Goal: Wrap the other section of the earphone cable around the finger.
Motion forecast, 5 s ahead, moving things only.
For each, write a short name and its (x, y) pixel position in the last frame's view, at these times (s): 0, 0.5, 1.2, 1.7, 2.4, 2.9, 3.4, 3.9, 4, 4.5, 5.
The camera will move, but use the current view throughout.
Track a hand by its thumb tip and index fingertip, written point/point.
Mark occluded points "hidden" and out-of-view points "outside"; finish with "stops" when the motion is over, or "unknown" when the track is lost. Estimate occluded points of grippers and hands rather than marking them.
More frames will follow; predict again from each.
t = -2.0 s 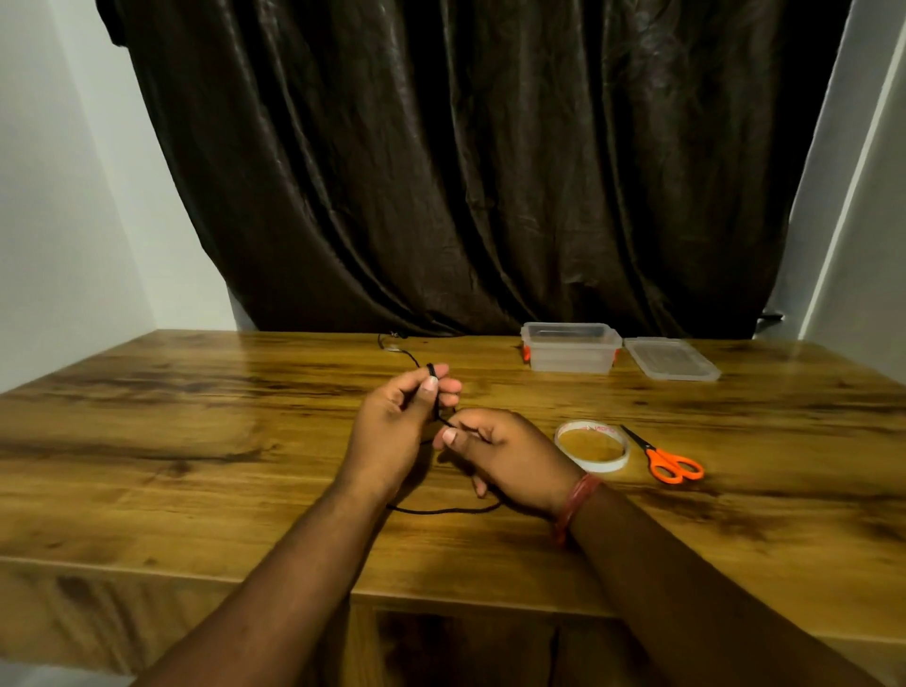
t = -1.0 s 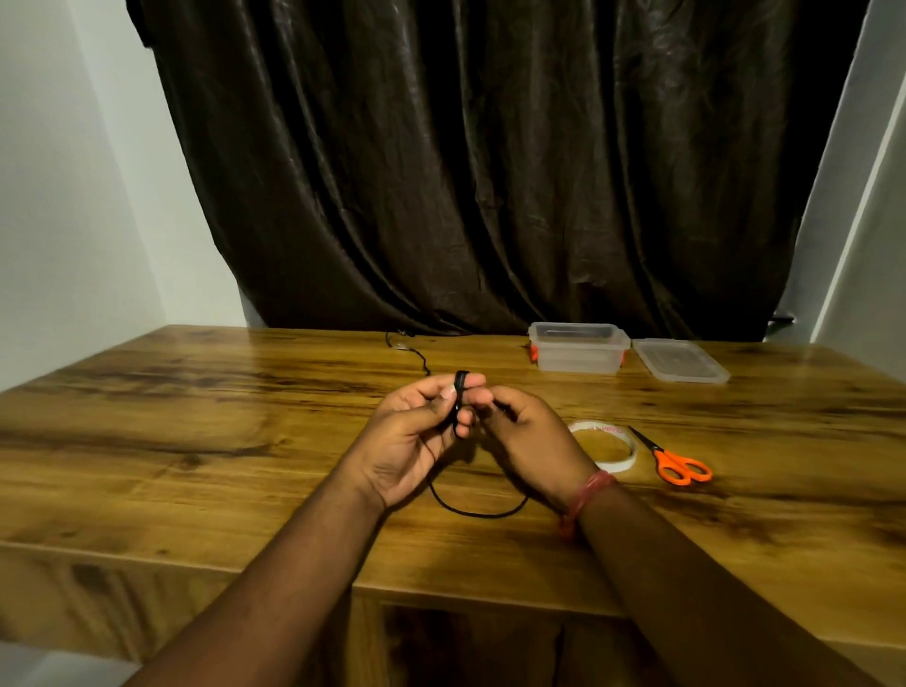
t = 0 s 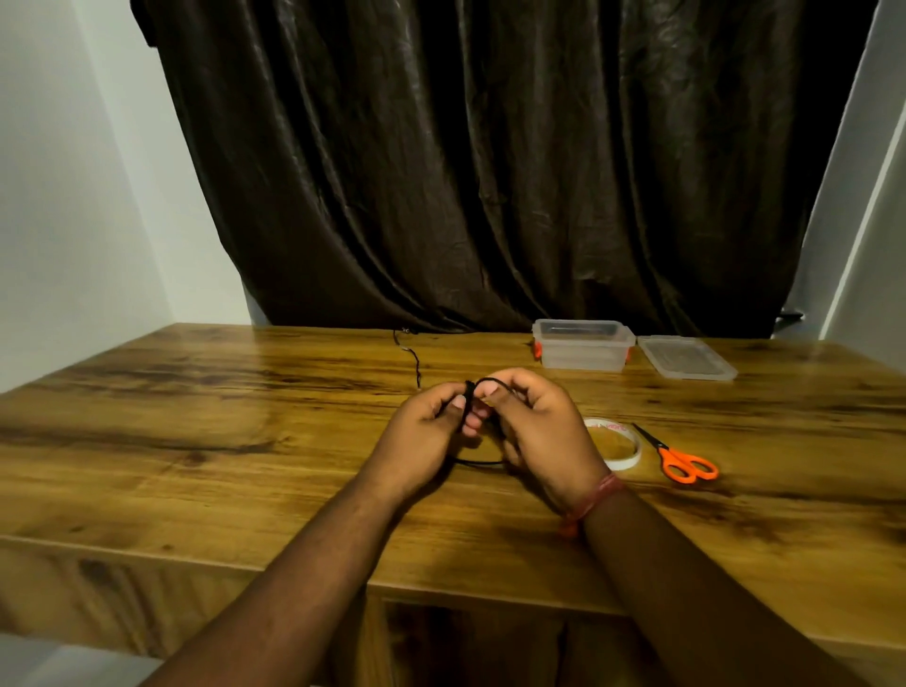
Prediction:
black earphone cable: (469, 401) (476, 404) (450, 390) (470, 414) (425, 382) (445, 386) (474, 423) (437, 383) (432, 379) (437, 386) (456, 398)
left hand: (465, 397)/(486, 395) (470, 406)/(499, 396) (445, 383)/(464, 361) (469, 410)/(493, 418) (419, 367)/(441, 346) (450, 388)/(468, 385) (476, 409)/(503, 415) (430, 372)/(454, 354) (426, 370)/(447, 350) (436, 376)/(453, 361) (459, 392)/(480, 393)
right hand: (484, 384)/(475, 395) (493, 384)/(486, 394) (451, 442)/(458, 460) (488, 392)/(485, 393) (450, 440)/(463, 452) (461, 418)/(458, 426) (503, 379)/(496, 385) (458, 425)/(458, 437) (453, 435)/(458, 444) (451, 437)/(447, 438) (471, 412)/(464, 410)

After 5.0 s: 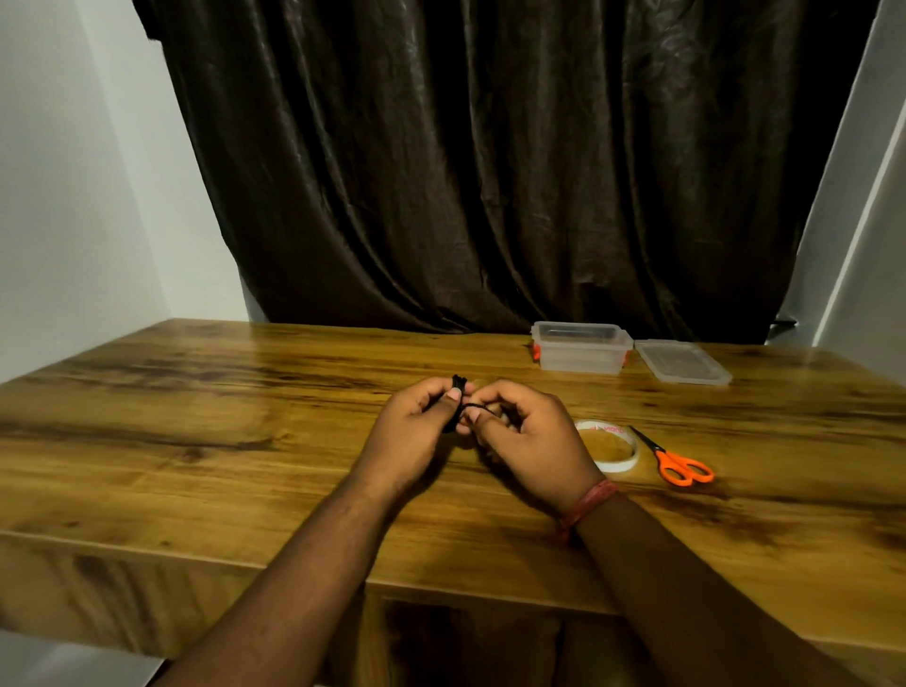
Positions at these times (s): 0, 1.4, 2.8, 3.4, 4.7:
black earphone cable: (457, 398) (436, 386) (418, 388) (466, 430) (464, 427)
left hand: (460, 392)/(481, 393) (425, 366)/(439, 362) (408, 366)/(424, 357) (469, 398)/(491, 420) (463, 396)/(482, 408)
right hand: (472, 412)/(465, 410) (459, 423)/(446, 427) (436, 470)/(439, 472) (490, 391)/(486, 398) (470, 413)/(461, 408)

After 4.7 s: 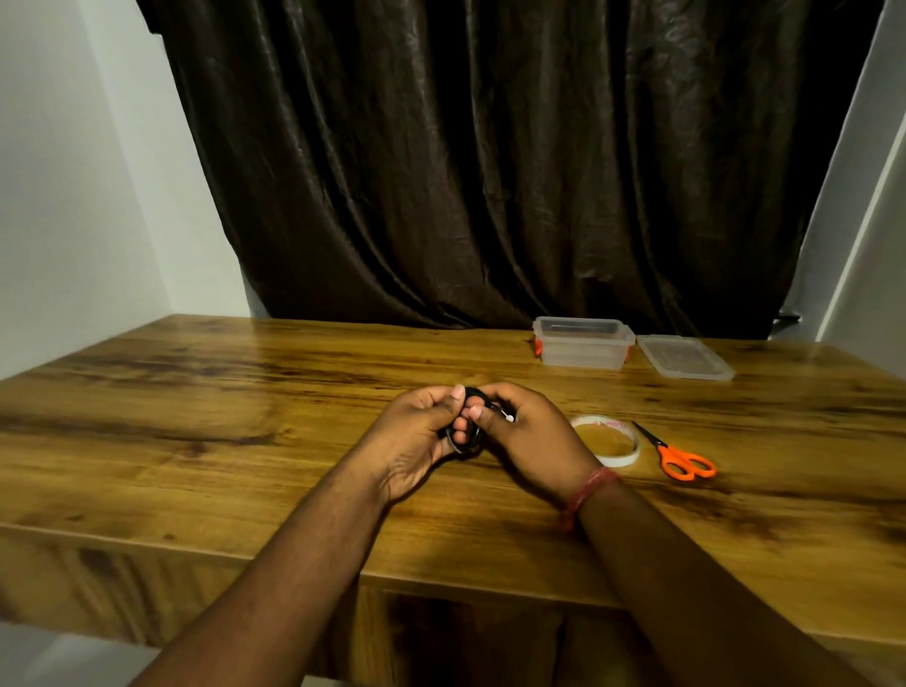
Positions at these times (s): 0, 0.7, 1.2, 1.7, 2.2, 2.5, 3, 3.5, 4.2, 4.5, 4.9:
black earphone cable: (466, 422) (467, 420) (475, 412) (470, 409) (477, 421) (479, 421) (483, 420) (483, 412) (485, 416) stops
left hand: (464, 391)/(484, 402) (460, 391)/(457, 385) (465, 399)/(468, 383) (460, 394)/(463, 378) (473, 402)/(477, 386) (474, 403)/(477, 385) (471, 398)/(477, 390) (469, 397)/(476, 379) (470, 405)/(487, 390) (468, 402)/(486, 406) (467, 402)/(484, 401)
right hand: (471, 408)/(463, 403) (479, 402)/(474, 415) (487, 396)/(478, 409) (515, 371)/(490, 383) (484, 399)/(477, 383) (487, 397)/(481, 390) (491, 392)/(488, 393) (491, 390)/(489, 384) stops

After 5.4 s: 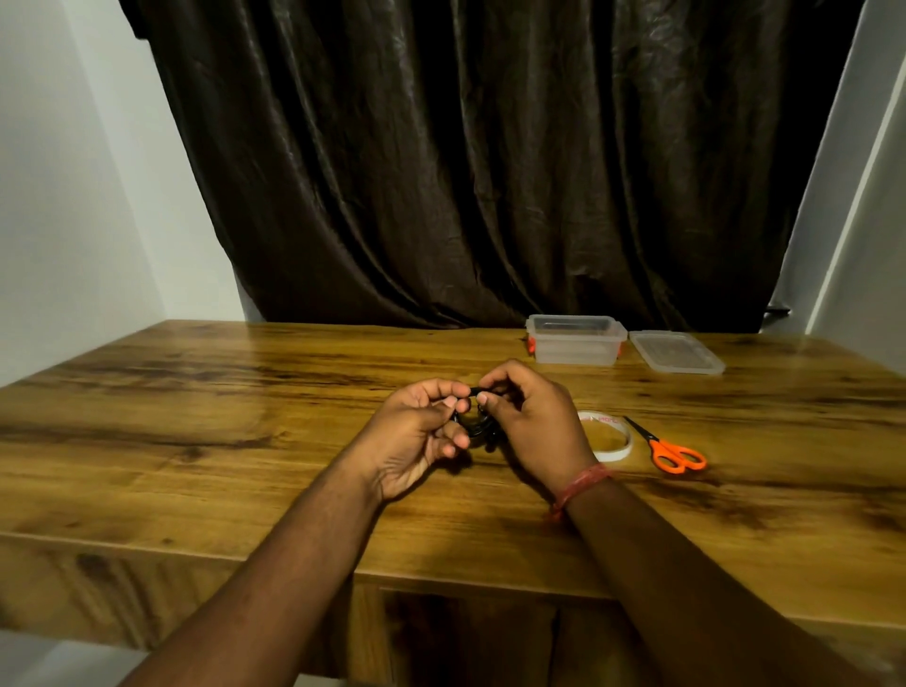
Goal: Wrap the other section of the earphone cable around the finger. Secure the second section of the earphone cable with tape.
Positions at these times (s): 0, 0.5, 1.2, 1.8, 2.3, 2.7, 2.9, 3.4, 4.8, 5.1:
black earphone cable: (478, 418) (457, 403) (450, 403) (449, 399) (451, 377) (453, 372) (453, 376) (443, 371) (454, 375) (449, 369)
roll of clear tape: (599, 436) (599, 436) (589, 439) (549, 387) (487, 401) (497, 390) stops
left hand: (457, 405)/(469, 392) (431, 395)/(450, 382) (423, 405)/(444, 392) (428, 399)/(443, 382) (470, 391)/(464, 386) (469, 389)/(470, 386) (468, 394)/(468, 394) (463, 397)/(460, 396) (470, 400)/(468, 399) (475, 397)/(472, 391)
right hand: (484, 394)/(480, 389) (600, 370)/(591, 355) (560, 441)/(573, 439) (540, 402)/(543, 405) (494, 408)/(488, 411) (492, 402)/(494, 405) stops

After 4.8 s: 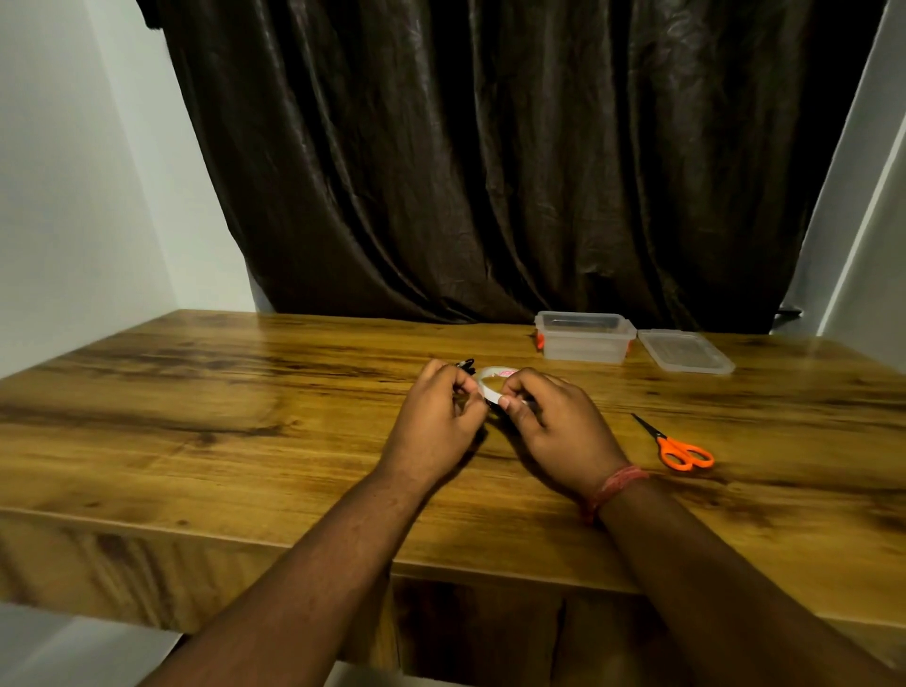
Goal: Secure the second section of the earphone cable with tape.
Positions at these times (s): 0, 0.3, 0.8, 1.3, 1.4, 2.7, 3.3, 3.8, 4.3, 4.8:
black earphone cable: (464, 368) (460, 361) (463, 365) (459, 367) (462, 365) (441, 364) (428, 362) (424, 364) (435, 362) (432, 362)
roll of clear tape: (505, 388) (509, 386) (504, 388) (520, 389) (522, 388) (493, 376) (479, 367) (476, 368) (490, 374) (483, 365)
orange-handled scissors: (675, 448) (675, 448) (675, 448) hidden hidden (661, 449) (575, 469) (456, 416) stops
left hand: (480, 393)/(477, 392) (485, 390)/(482, 384) (480, 392)/(478, 390) (455, 378)/(465, 381) (452, 371)/(459, 375) (430, 363)/(429, 364) (413, 360)/(417, 357) (413, 362)/(417, 361) (426, 364)/(430, 361) (423, 362)/(427, 363)
right hand: (503, 399)/(503, 400) (505, 396)/(505, 398) (505, 396)/(505, 399) (549, 371)/(542, 382) (556, 367)/(549, 379) (669, 449)/(686, 455) (591, 474)/(593, 467) (451, 410)/(436, 460) (457, 396)/(433, 437) (452, 414)/(448, 449)

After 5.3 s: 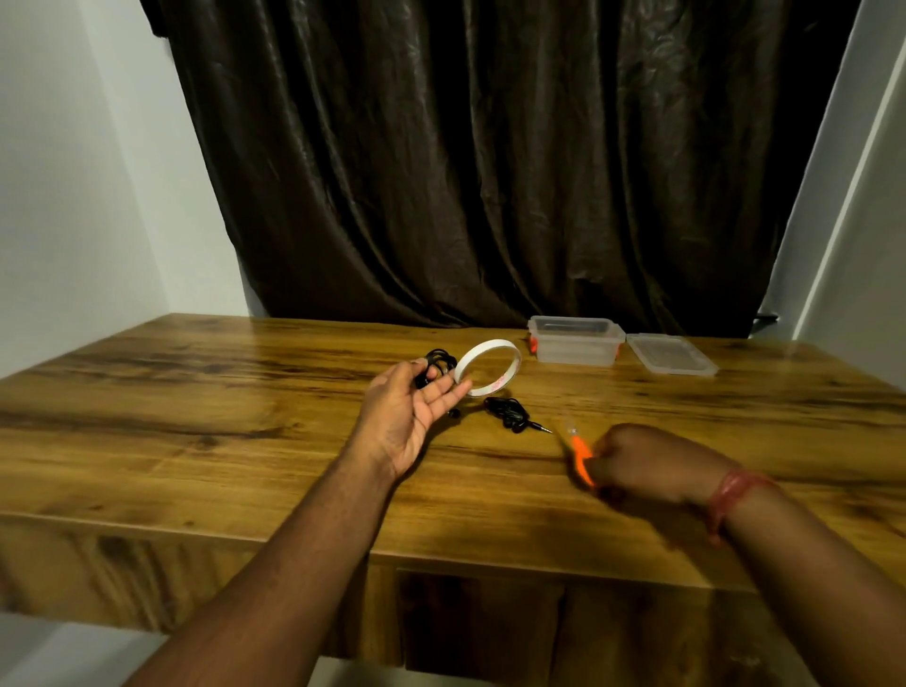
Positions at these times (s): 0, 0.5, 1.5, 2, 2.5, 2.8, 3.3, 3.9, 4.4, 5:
black earphone cable: (437, 365) (443, 370) (467, 378) (468, 388) (487, 411) (491, 420) (492, 414) (492, 417) (506, 427) (507, 423)
roll of clear tape: (487, 367) (496, 376) (579, 428) (599, 432) (615, 441) stops
orange-handled scissors: (580, 453) (654, 451) hidden hidden (668, 454) stops
left hand: (426, 366)/(430, 364) (434, 367)/(438, 370) (449, 368)/(460, 376) (456, 374)/(466, 380) (481, 404)/(490, 405) (489, 405)/(496, 412) (487, 405)/(493, 412) (486, 411)/(491, 419) (489, 416)/(498, 430) (500, 401)/(503, 419)
right hand: (569, 468)/(593, 493) (652, 455)/(674, 452) (576, 435)/(573, 444) (592, 437)/(587, 425) (480, 412)/(488, 414) (492, 413)/(500, 416) (506, 416)/(516, 400) (508, 420)/(502, 413) (532, 396)/(524, 396) (521, 401)/(518, 402)

